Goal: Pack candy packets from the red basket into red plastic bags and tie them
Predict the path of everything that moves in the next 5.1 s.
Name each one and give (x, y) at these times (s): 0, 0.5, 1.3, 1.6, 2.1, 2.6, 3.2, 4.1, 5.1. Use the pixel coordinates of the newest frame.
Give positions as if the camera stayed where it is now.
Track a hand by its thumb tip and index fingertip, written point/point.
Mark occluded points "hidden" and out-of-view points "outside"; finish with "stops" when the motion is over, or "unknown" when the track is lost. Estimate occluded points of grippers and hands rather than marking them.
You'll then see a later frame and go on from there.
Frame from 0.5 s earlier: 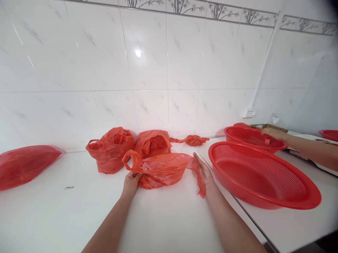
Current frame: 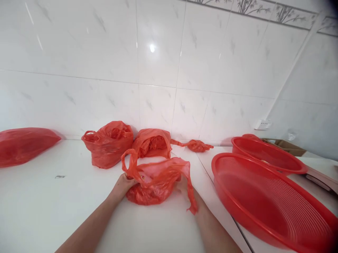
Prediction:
red plastic bag of candy packets: (153, 183) (150, 187) (152, 186) (154, 186) (158, 167) (156, 167) (158, 178) (156, 182) (158, 185)
left hand: (143, 180)/(142, 175) (138, 172)/(140, 173) (138, 174)/(141, 174) (141, 171)/(141, 170) (142, 154)/(144, 151) (145, 148)/(143, 153) (157, 160)/(158, 155) (151, 161)/(152, 166) (153, 166)/(152, 169)

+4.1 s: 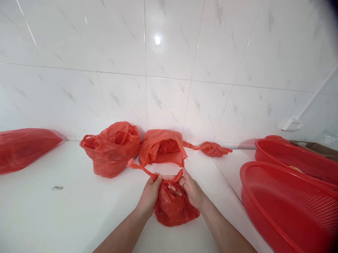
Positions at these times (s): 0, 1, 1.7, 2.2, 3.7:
red plastic bag of candy packets: (174, 204) (176, 208) (183, 199) (187, 201) (44, 206)
left hand: (165, 174)/(166, 179) (168, 181)/(167, 185) (158, 202)/(151, 213) (173, 207)/(186, 187) (84, 201)/(98, 179)
right hand: (184, 168)/(168, 183) (178, 175)/(173, 172) (194, 169)/(192, 169) (194, 170)/(192, 172) (156, 177)/(153, 167)

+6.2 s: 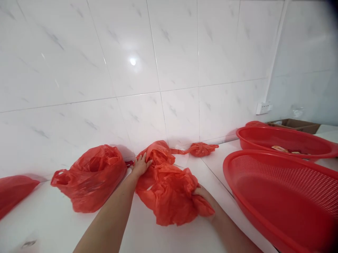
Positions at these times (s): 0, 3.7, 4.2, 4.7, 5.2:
empty red plastic bag: (177, 200) hidden (195, 185) (176, 210) (167, 204)
red bag stuffed with spare bags: (157, 156) (144, 163) stops

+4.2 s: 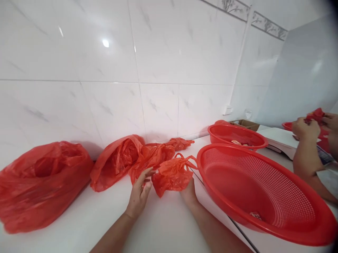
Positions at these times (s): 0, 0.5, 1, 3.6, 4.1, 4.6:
empty red plastic bag: (172, 177) (152, 204) (143, 200) (142, 217) (146, 211) (157, 214)
left hand: (151, 181)/(153, 168) (133, 209)/(138, 210) (129, 214)/(129, 219) (118, 222)/(121, 210) (148, 239)/(152, 229) unknown

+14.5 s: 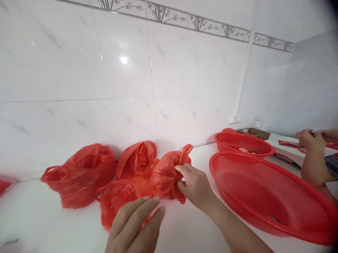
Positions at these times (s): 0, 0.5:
knotted filled red plastic bag: (170, 176) outside
right hand: (185, 180)/(174, 171) (212, 239)/(208, 241)

